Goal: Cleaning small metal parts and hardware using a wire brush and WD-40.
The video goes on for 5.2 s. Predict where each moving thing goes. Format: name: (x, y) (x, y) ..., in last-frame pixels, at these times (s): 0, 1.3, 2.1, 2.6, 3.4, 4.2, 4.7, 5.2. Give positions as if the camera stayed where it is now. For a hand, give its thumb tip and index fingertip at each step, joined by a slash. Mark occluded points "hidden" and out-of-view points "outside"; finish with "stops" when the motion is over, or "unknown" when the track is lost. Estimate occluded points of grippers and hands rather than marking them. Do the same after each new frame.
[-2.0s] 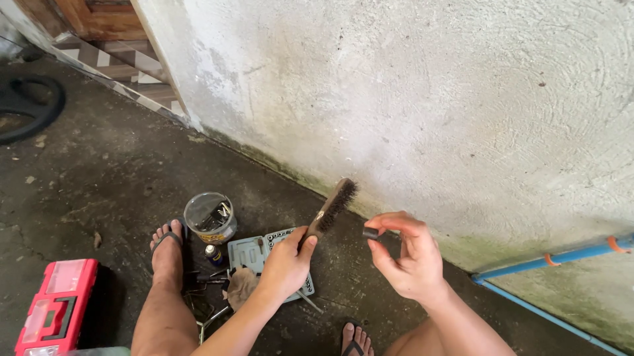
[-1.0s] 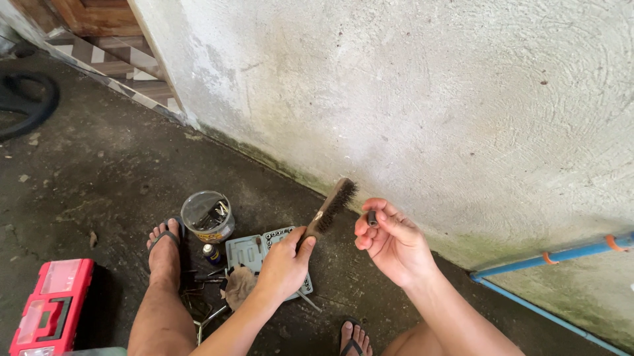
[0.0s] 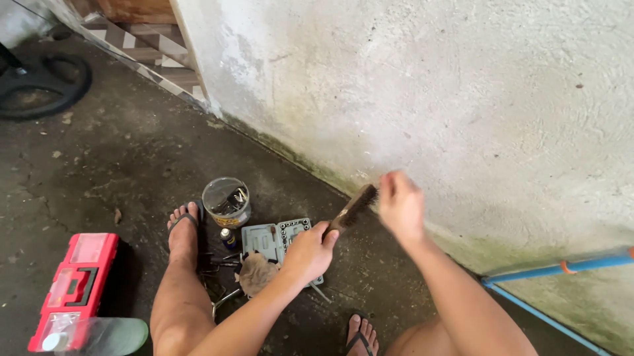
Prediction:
right hand: (374, 189)/(375, 191) (365, 201)/(364, 209) (375, 190)/(376, 196) (339, 217)/(343, 221) (384, 182)/(383, 188) (365, 198)/(369, 200) (339, 214)/(344, 218) (381, 181)/(381, 188)

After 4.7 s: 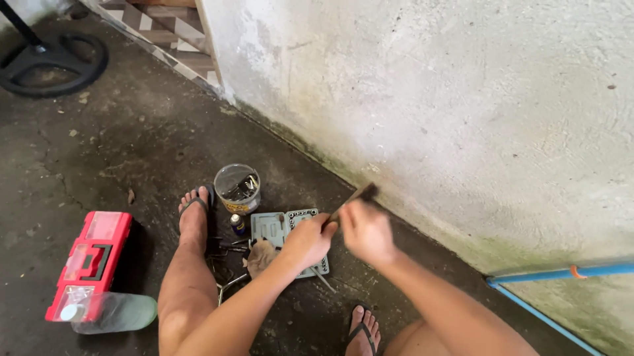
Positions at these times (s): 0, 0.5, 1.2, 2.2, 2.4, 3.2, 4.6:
wooden wire brush: (348, 205) (352, 206) (343, 196) (341, 195) (338, 195) (329, 191) (267, 185)
small dark metal socket: hidden hidden (396, 220) (380, 217) (378, 218) (372, 214) (331, 236)
left hand: (334, 225)/(331, 221) (336, 223)/(331, 224) (328, 216)/(324, 213) (326, 215)/(322, 211) (325, 216)/(321, 213) (317, 212)/(312, 208) (258, 210)/(256, 205)
right hand: (344, 209)/(349, 213) (387, 178)/(387, 185) (403, 204)/(394, 214) (385, 227)/(398, 203) (384, 227)/(394, 203) (381, 209)/(383, 213) (329, 233)/(329, 233)

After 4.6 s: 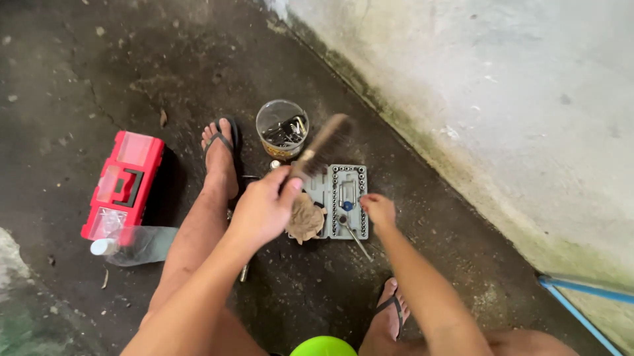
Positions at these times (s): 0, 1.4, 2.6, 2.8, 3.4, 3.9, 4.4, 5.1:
wooden wire brush: (312, 151) (316, 142) (342, 140) (351, 145) (368, 151) (367, 148) (362, 147) (361, 147)
left hand: (299, 182)/(295, 174) (297, 167)/(294, 161) (322, 163)/(317, 157) (331, 168)/(325, 164) (346, 171)/(340, 169) (347, 170)/(341, 165) (343, 169)/(336, 166) (342, 168)/(335, 164)
right hand: (361, 199)/(361, 198) (333, 186)/(338, 181) (373, 183)/(371, 182) (376, 197)/(376, 198) (367, 205)/(365, 205) (363, 204)/(368, 206) (357, 209)/(362, 211) (357, 210)/(363, 211)

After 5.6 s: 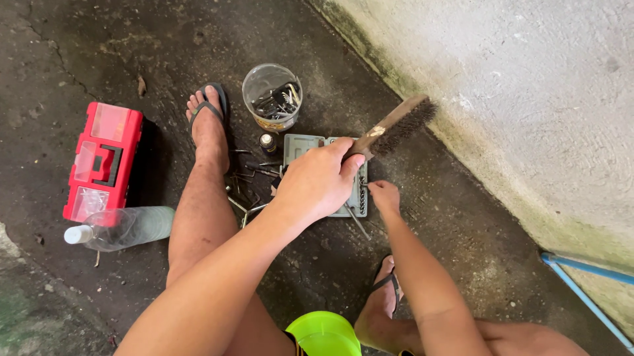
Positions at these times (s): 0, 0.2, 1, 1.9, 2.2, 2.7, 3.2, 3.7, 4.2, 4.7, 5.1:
wooden wire brush: (383, 132) (384, 132) (382, 132) (381, 131) (381, 130) (381, 130) (383, 129) (373, 119) (373, 119) (385, 120) (388, 128)
left hand: (359, 158)/(350, 154) (359, 159)/(351, 154) (359, 159)/(348, 157) (359, 158)/(350, 151) (358, 157)/(349, 147) (358, 157)/(349, 150) (360, 157)/(350, 147) (351, 150)/(342, 144) (351, 147)/(339, 144) (362, 150)/(351, 139) (364, 156)/(355, 151)
right hand: (370, 184)/(372, 185) (366, 187)/(370, 187) (361, 187)/(366, 188) (379, 179)/(377, 178) (371, 181)/(373, 181) (367, 180)/(371, 181) (368, 180)/(374, 181) (399, 134)/(407, 122) (401, 135)/(405, 127) (375, 201)/(370, 184) (372, 197)/(371, 181)

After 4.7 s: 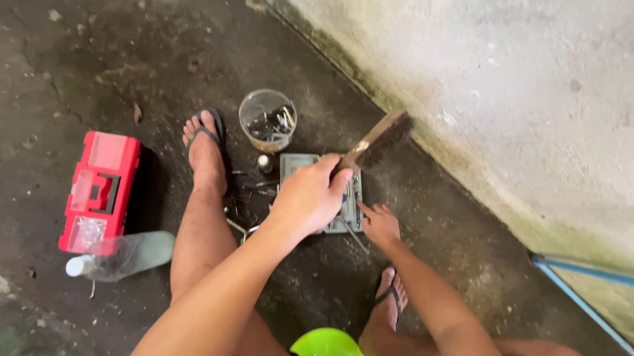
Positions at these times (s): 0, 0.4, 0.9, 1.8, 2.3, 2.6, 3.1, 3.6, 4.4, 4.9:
wooden wire brush: (369, 144) (371, 151) (379, 152) (379, 153) (376, 152) (383, 154) stops
left hand: (348, 173)/(338, 162) (351, 178)/(343, 174) (356, 178)/(346, 176) (355, 180)/(347, 175) (355, 179)/(347, 170) (360, 180)/(350, 176) stops
right hand: (366, 218)/(360, 201) (363, 213)/(361, 198) (359, 194)/(364, 192) (361, 198)/(364, 198) (354, 197)/(359, 201) (352, 196)/(357, 199) (352, 198)/(360, 200) (366, 196)/(368, 197) (355, 196)/(360, 201) (353, 195)/(362, 201)

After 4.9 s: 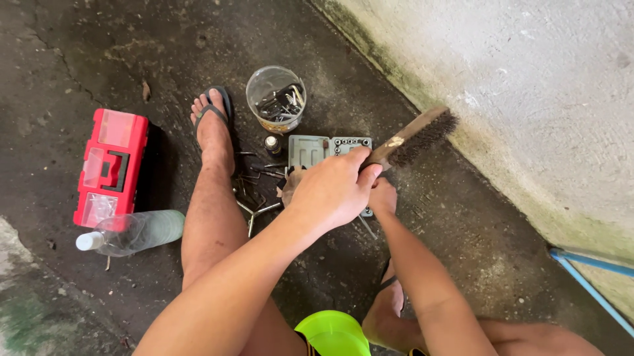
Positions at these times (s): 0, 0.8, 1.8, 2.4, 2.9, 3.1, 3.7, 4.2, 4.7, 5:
wooden wire brush: (403, 142) (373, 133) (379, 132) (331, 122) (334, 119) (348, 123) (370, 126) stops
left hand: (377, 169)/(365, 164) (351, 161)/(342, 152) (356, 160)/(346, 148) (312, 151)/(305, 143) (316, 148)/(309, 140) (325, 152)/(317, 141) (348, 154)/(339, 146) stops
right hand: (363, 180)/(372, 186) (348, 159)/(352, 158) (377, 179)/(378, 178) (334, 151)/(331, 148) (340, 150)/(343, 143) (368, 156)/(373, 154) (368, 163)/(375, 163) (367, 165)/(372, 167) (366, 166)/(373, 166) (372, 163)/(378, 164)

